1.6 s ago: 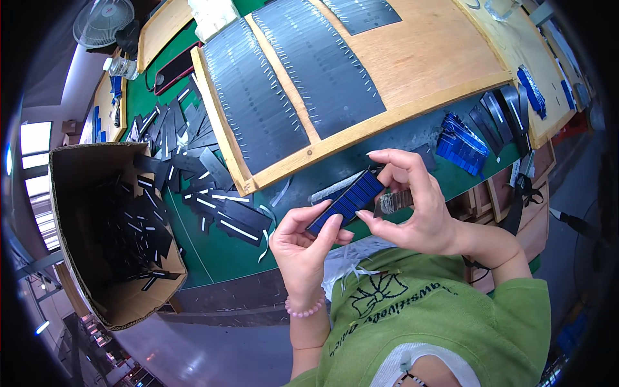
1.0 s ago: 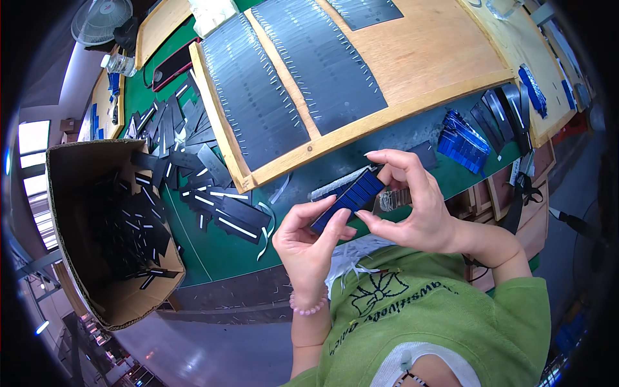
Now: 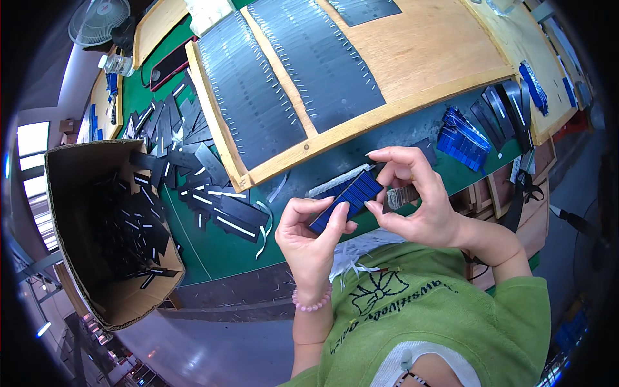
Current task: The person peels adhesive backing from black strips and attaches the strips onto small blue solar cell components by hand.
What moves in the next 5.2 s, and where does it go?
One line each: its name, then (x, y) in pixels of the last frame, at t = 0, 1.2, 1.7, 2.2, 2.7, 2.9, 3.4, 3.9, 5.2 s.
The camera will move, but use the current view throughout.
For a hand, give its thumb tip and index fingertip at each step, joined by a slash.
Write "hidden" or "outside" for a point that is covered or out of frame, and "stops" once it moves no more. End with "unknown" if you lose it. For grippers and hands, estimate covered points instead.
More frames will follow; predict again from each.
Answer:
blue solar cell panel: (346, 202) (351, 210) (345, 203) (355, 218) (404, 168) (402, 166) (401, 160) stops
black adhesive strip: (239, 218) (239, 218) (239, 218) (239, 218) (239, 218) (247, 220) (321, 234) (338, 221) (334, 208)
small metal snips: (401, 196) (408, 188) (398, 202) (434, 211) (433, 177) (415, 170) hidden hidden (400, 218)
left hand: (344, 205)/(329, 202) (339, 221)/(335, 203) (337, 223)/(329, 194) (337, 214)/(318, 204) (228, 227)/(226, 202) (238, 217)/(235, 202) (302, 230)/(294, 216) (319, 217)/(323, 206) (288, 214)/(315, 208)
right hand: (375, 211)/(373, 155) (378, 197)/(379, 151) (378, 218)/(378, 176) (396, 238)/(393, 208) (421, 183)/(415, 154) (413, 180)/(406, 155) (363, 230)/(352, 221) (370, 232)/(358, 224) (370, 232)/(379, 203)

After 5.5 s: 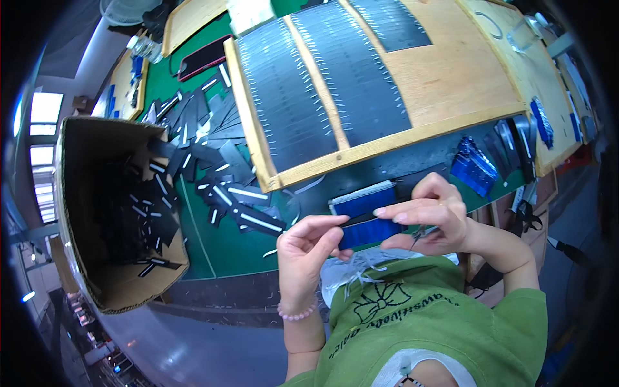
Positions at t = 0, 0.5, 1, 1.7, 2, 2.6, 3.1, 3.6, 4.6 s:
blue solar cell panel: (370, 232) (373, 236) (377, 230) (371, 224) (365, 216) (366, 218) (366, 221) (382, 216) (409, 254)
black adhesive strip: (364, 220) (365, 222) (367, 217) (364, 216) hidden hidden hidden hidden (410, 253)
small metal snips: (420, 234) (421, 238) (422, 234) (420, 229) (425, 201) (414, 211) (411, 216) (440, 195) hidden
left hand: (337, 228)/(340, 218) (334, 227)/(340, 220) (345, 232)/(340, 221) (354, 232)/(345, 214) (357, 225)/(349, 212) (367, 220)/(346, 221) (368, 221)/(346, 224) (355, 235)/(355, 213) (375, 240)/(373, 232)
right hand: (386, 248)/(402, 217) (384, 253)/(399, 217) (388, 246)/(400, 213) (387, 239)/(393, 204) (393, 227)/(405, 171) (396, 222)/(395, 174) (394, 226)/(392, 185) (408, 213)/(423, 166) (411, 286)/(417, 250)

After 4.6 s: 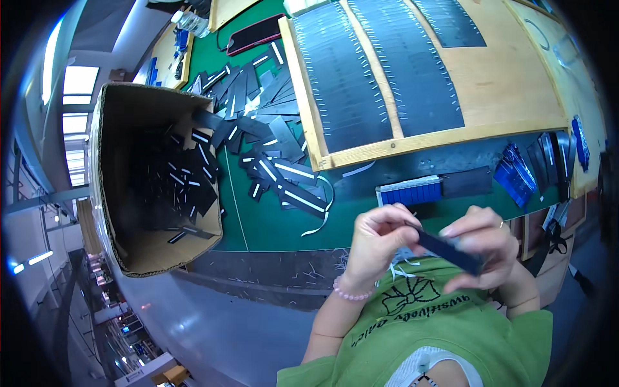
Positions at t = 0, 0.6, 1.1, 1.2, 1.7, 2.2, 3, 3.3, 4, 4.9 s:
blue solar cell panel: (448, 252) (463, 182) (472, 180) stops
blue solar cell panel: hidden hidden hidden hidden (399, 199) (406, 233) (415, 224) (412, 227) (412, 227) (406, 224)
black adhesive strip: (448, 252) (458, 183) hidden hidden hidden hidden hidden hidden hidden hidden
black adhesive strip: (303, 200) (296, 192) (396, 219) (393, 215) (368, 185) (395, 203) (410, 210) (411, 212) (411, 212) (402, 212)
small metal snips: hidden hidden hidden hidden (423, 218) (435, 223) (458, 235) (460, 233) (461, 234) (449, 240)
left hand: (415, 233)/(415, 225) (298, 207)/(292, 199) (371, 208)/(379, 205) (365, 205)/(372, 203) (327, 196)/(334, 182) (351, 204)/(362, 196) (377, 215)/(384, 208) (380, 221)/(382, 209) stops
right hand: (442, 285)/(456, 250) (460, 201)/(457, 171) (413, 247)/(407, 239) (414, 253)/(412, 249) (418, 220)/(424, 206) (432, 236)/(442, 234) (431, 233)/(451, 213) (428, 238)/(450, 210) (429, 237)/(448, 211) (422, 237)/(434, 215)

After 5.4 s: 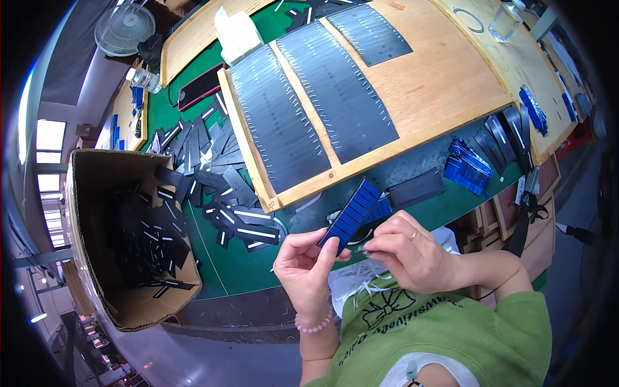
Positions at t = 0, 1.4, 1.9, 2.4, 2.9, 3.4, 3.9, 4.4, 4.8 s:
blue solar cell panel: (350, 215) (351, 217) (351, 218) (365, 222) (367, 225) (365, 228) (366, 231) (365, 236) (365, 237)
small metal snips: (368, 250) (370, 252) (402, 225) (406, 216) (408, 219) (410, 222) (409, 225) (412, 227) (412, 229)
left hand: (332, 239)/(322, 232) (335, 242)/(323, 238) (334, 240)/(323, 224) (352, 240)/(341, 225) (356, 237)/(343, 228) (356, 236)/(342, 231) (362, 232)/(342, 236) (365, 236)/(353, 216) (369, 234)/(363, 222)
right hand: (371, 259)/(373, 244) (373, 255)/(374, 245) (387, 238)/(405, 213) (375, 242)/(379, 179) (377, 241)/(381, 188) (385, 235)/(380, 191) (384, 238)/(380, 196) (390, 234)/(383, 198) (391, 235)/(382, 200)

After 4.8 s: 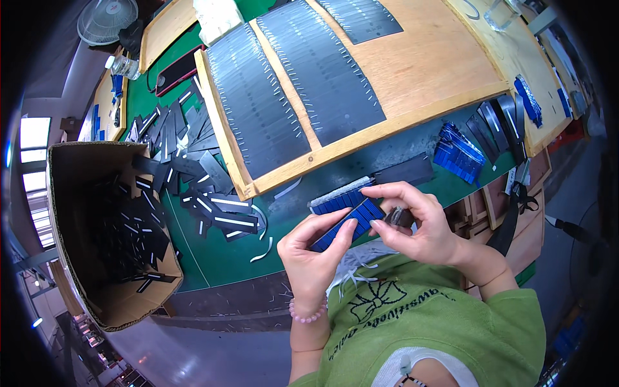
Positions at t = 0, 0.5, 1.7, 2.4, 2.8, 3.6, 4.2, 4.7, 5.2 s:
blue solar cell panel: (348, 225) (348, 227) (349, 229) (349, 213) (347, 220) (355, 219) (436, 256) (401, 173) (401, 172)
black adhesive strip: hidden hidden hidden hidden hidden (356, 219) (440, 253) (400, 174) hidden
black adhesive strip: (236, 223) (236, 223) (236, 223) (236, 223) (236, 223) (236, 223) (236, 223) (238, 228) (342, 229)
small metal snips: (400, 218) (400, 218) (407, 219) (399, 256) (408, 233) (423, 185) (416, 181) (411, 179) (386, 196)
left hand: (353, 222)/(346, 209) (356, 220)/(348, 213) (363, 222)/(351, 215) (330, 230)/(322, 212) (336, 230)/(322, 222) (331, 229)/(308, 207) (338, 246)/(326, 220) (235, 233)/(226, 231) (317, 226)/(321, 219)
right hand: (377, 224)/(367, 186) (377, 229)/(367, 191) (384, 228)/(369, 203) (373, 237)/(376, 232) (368, 242)/(361, 242) (388, 203)/(387, 194) (421, 285)/(422, 240) (405, 193)/(402, 158) (371, 249)/(363, 244)

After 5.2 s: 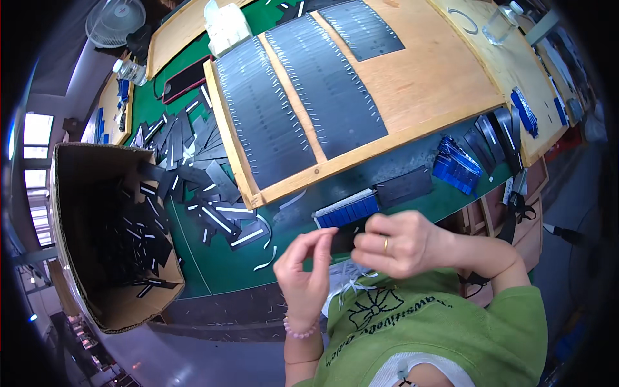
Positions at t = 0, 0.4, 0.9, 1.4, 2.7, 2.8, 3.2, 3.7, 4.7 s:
blue solar cell panel: hidden hidden (346, 216) (351, 239) (354, 243) (354, 244) (349, 240) (346, 239) (340, 233)
black adhesive strip: (346, 238) (310, 221) (298, 220) (333, 228) (340, 231) (340, 232) (333, 232) hidden hidden
small metal snips: (388, 208) (366, 222) (379, 227) (396, 232) (401, 241) (401, 241) (397, 246) (374, 264) (389, 258)
left hand: (321, 236)/(325, 229) (271, 231)/(274, 220) (266, 234)/(265, 223) (291, 234)/(316, 229) (319, 242)/(322, 232) (319, 243)/(322, 232) (325, 244)/(323, 233) (328, 244)/(323, 235) (329, 241)/(314, 234)
right hand: (373, 258)/(365, 253) (368, 222)/(357, 205) (367, 221)/(353, 216) (372, 242)/(374, 213) (367, 252)/(374, 215) (367, 251)/(373, 216) (366, 252)/(367, 225) (352, 255)/(344, 237) (366, 247)/(360, 232)

